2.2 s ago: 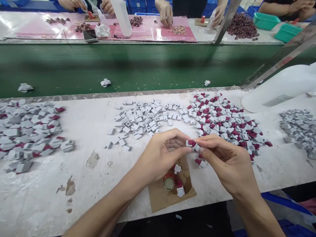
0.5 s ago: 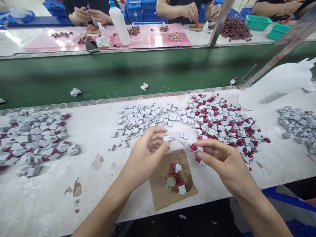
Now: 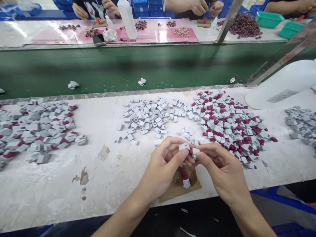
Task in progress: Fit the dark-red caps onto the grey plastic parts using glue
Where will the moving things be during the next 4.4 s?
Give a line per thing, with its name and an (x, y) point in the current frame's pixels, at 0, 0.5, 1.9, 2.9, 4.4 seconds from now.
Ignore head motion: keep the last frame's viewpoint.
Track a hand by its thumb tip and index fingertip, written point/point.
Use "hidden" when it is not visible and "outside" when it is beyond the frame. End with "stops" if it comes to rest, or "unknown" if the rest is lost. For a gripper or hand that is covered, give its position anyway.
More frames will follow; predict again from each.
grey plastic part with dark-red cap: (194, 152) (191, 166) (196, 161) (196, 136) (122, 82)
grey plastic part with dark-red cap: (233, 80) (233, 80) (233, 80) (233, 80) (202, 146)
small grey plastic piece: (184, 147) (166, 145) (176, 144) (189, 136) hidden
left hand: (190, 147)/(188, 146) (169, 149)/(171, 145) (181, 148)/(179, 144) (198, 141)/(195, 136) (181, 128)/(177, 124)
right hand: (195, 153)/(193, 150) (197, 169)/(191, 169) (202, 161)/(201, 160) (200, 137)/(197, 137) (199, 154)/(199, 147)

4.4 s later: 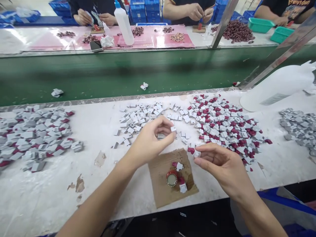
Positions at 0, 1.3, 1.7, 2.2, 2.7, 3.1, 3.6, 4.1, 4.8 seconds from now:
grey plastic part with dark-red cap: (195, 152) (197, 154) (198, 147) (190, 124) (158, 83) (61, 89) stops
grey plastic part with dark-red cap: (236, 84) (236, 84) (236, 84) (236, 84) (195, 87) (188, 104) (189, 147) (182, 177) (177, 182)
small grey plastic piece: (173, 129) (191, 147) (192, 145) (184, 126) hidden hidden hidden hidden hidden
left hand: (176, 133)/(173, 129) (196, 150)/(194, 147) (197, 148)/(196, 145) (191, 128)/(192, 127) (158, 83)/(156, 84) (190, 111)/(189, 109) (171, 138)/(175, 132) (166, 123)/(168, 122) (171, 145)/(174, 140)
right hand: (194, 159)/(195, 152) (210, 149)/(209, 144) (207, 148)/(205, 143) (192, 127)/(188, 122) (193, 87)/(194, 87) (186, 112)/(189, 109) (194, 152)/(191, 153) (190, 181)/(186, 183) (185, 185)/(181, 190)

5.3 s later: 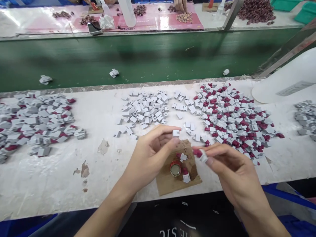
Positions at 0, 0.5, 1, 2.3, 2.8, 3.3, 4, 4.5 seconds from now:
grey plastic part with dark-red cap: (200, 155) (209, 139) (203, 135) (67, 67) stops
grey plastic part with dark-red cap: (226, 72) (226, 72) (226, 72) (206, 111) (189, 162) (178, 171) (216, 128) (207, 122)
small grey plastic piece: (176, 133) (196, 137) (196, 133) hidden hidden hidden hidden hidden
small grey plastic piece: hidden hidden hidden hidden (169, 127) (170, 136) (192, 130) (196, 130)
left hand: (182, 138)/(183, 132) (203, 142)/(199, 136) (204, 139)/(204, 134) (174, 94)/(176, 96) (175, 130)/(170, 127) (176, 139)/(171, 136) (199, 133)/(196, 129) (203, 133)/(200, 130)
right hand: (204, 158)/(206, 158) (213, 142)/(214, 141) (203, 137)/(205, 136) (207, 123)/(204, 121) (192, 167)/(187, 166) (188, 175)/(183, 178) (219, 133)/(219, 131) (213, 131)/(213, 129)

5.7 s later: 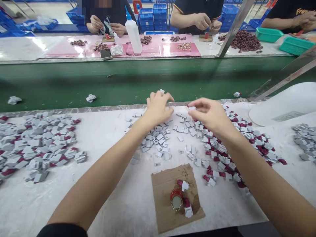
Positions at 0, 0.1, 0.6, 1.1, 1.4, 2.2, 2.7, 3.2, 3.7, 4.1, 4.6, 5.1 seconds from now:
grey plastic part with dark-red cap: (192, 109) (200, 125) (215, 170) (205, 190) (198, 204) (184, 217) (211, 184) (211, 173) (200, 165) (155, 95) (145, 99) (145, 99)
grey plastic part with dark-red cap: (236, 95) (236, 95) (236, 95) (236, 95) (236, 95) (236, 95) (236, 95) (236, 95) (236, 95) (216, 104) (196, 113) (218, 156)
small grey plastic piece: hidden hidden (177, 137) (170, 166) (168, 169) (174, 173) (185, 165) (199, 161) (193, 157) hidden hidden hidden
left hand: (169, 110)/(172, 103) (173, 122)/(175, 119) (184, 140)/(179, 134) (175, 169)/(175, 160) (175, 174)/(172, 163) (179, 177)/(177, 171) (193, 172)/(186, 163) (206, 168)/(202, 160) (204, 165)/(200, 158) (158, 95)/(156, 96) (172, 113)/(175, 106) (194, 133)/(192, 131)
right hand: (188, 111)/(187, 107) (194, 129)/(196, 124) (218, 163)/(213, 156) (209, 182)/(203, 174) (202, 199)/(196, 186) (192, 212)/(183, 206) (216, 180)/(214, 174) (216, 165)/(214, 160) (204, 159)/(199, 154) (170, 98)/(168, 92) (194, 112)/(199, 111) (225, 153)/(216, 149)

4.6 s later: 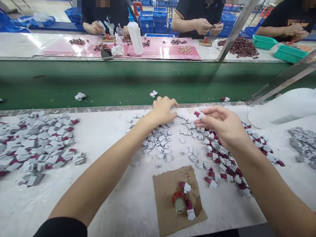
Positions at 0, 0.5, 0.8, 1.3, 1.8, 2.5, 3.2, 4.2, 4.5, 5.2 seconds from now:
grey plastic part with dark-red cap: (199, 115) (238, 170) (229, 192) (208, 222) (193, 231) (208, 229) (227, 220) (165, 100) (143, 123) (143, 123)
grey plastic part with dark-red cap: (226, 99) (226, 99) (226, 99) (226, 99) (226, 99) (226, 99) (226, 99) (192, 121) (219, 177) (206, 202)
small grey plastic piece: hidden (193, 133) (193, 162) (175, 170) (166, 180) (174, 177) (198, 172) hidden hidden hidden
left hand: (174, 114)/(177, 108) (198, 134)/(196, 133) (202, 166)/(194, 159) (181, 173)/(176, 168) (165, 186)/(173, 181) (178, 182)/(179, 176) (204, 179)/(202, 172) (165, 102)/(164, 98) (171, 134)/(171, 132) (175, 135)/(177, 133)
right hand: (198, 114)/(202, 113) (230, 154)/(220, 150) (218, 175)/(213, 165) (207, 201)/(205, 200) (198, 216)/(192, 220) (203, 200)/(203, 202) (208, 177)/(210, 174) (195, 122)/(193, 120) (221, 176)/(215, 172) (209, 201)/(202, 190)

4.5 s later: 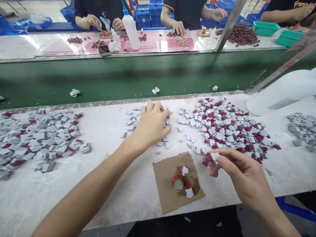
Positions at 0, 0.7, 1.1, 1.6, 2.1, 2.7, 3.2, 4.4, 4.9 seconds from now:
grey plastic part with dark-red cap: (213, 157) (202, 182) (197, 189) (186, 195) (185, 195) (211, 166) (204, 162) (144, 87) (144, 87)
grey plastic part with dark-red cap: (215, 88) (215, 88) (215, 88) (215, 88) (215, 88) (215, 88) (215, 88) (205, 129) (222, 148)
small grey plastic piece: hidden hidden (177, 131) (162, 172) (165, 174) (195, 154) (195, 155) hidden hidden
left hand: (169, 123)/(168, 122) (173, 125)/(175, 122) (178, 134)/(176, 129) (159, 175)/(168, 172) (163, 175)/(169, 173) (201, 160)/(198, 152) (201, 160)/(201, 155) (165, 105)/(164, 100) (202, 135)/(200, 133)
right hand: (214, 156)/(209, 154) (203, 179)/(197, 170) (199, 182)/(196, 178) (194, 190)/(190, 191) (194, 191)/(191, 196) (215, 155)/(217, 155) (206, 156)/(207, 156) (206, 133)/(204, 128) (226, 146)/(220, 145)

